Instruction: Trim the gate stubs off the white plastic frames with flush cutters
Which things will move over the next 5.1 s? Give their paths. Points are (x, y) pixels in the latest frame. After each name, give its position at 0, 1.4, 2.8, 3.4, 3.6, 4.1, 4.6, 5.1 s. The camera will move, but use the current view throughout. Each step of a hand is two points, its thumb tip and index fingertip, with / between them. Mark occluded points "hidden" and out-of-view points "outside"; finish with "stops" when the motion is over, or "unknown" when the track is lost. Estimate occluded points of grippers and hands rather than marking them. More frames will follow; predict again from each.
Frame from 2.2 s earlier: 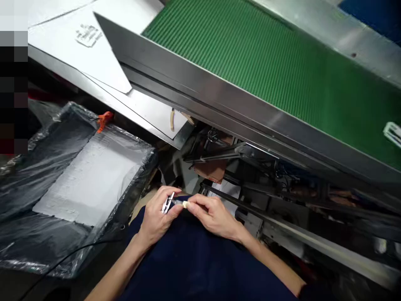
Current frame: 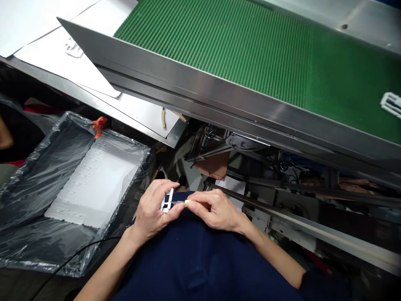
bunch of white plastic frames: (168, 201) (168, 205) (170, 191) (176, 192) (179, 194) (180, 201) (177, 208) (175, 210)
trimming knife with beige handle: (186, 202) (185, 205) (194, 191) (201, 179) (200, 180) (202, 188) (198, 198) (195, 213)
left hand: (181, 202)/(178, 186) (179, 201)/(178, 194) (165, 186)/(178, 175) (185, 199)/(178, 179) (186, 203)/(181, 180) (186, 209)/(185, 185) (184, 217)/(184, 193) (183, 216)/(183, 198)
right hand: (189, 204)/(188, 211) (188, 207)/(188, 215) (181, 191)/(178, 189) (187, 193)/(182, 175) (185, 197)/(179, 177) (186, 205)/(181, 188) (191, 212)/(179, 202) (198, 217)/(190, 218)

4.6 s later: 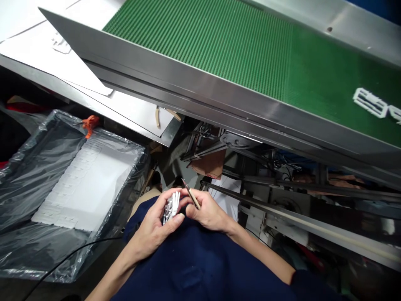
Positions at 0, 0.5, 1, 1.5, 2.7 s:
trimming knife with beige handle: (192, 196) (189, 211) (188, 212) (187, 211) (184, 193)
right hand: (185, 209)/(173, 200) (192, 214)/(185, 216) (190, 216)/(186, 218) (189, 214)/(186, 217) (173, 204)/(177, 198)

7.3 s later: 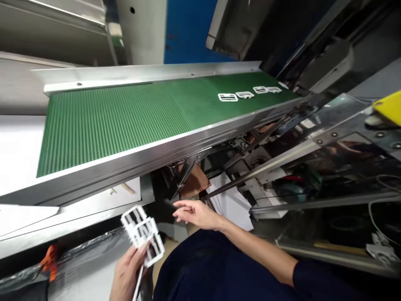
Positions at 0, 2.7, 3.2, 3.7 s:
bunch of white plastic frames: (143, 236) hidden hidden (396, 162)

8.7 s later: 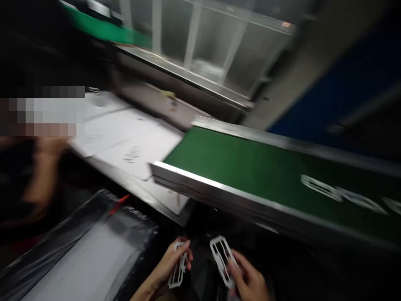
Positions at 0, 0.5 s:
bunch of white plastic frames: (179, 263) (309, 297)
white plastic frame: (222, 260) outside
left hand: (189, 241)/(189, 248) outside
right hand: (238, 259)/(232, 251) outside

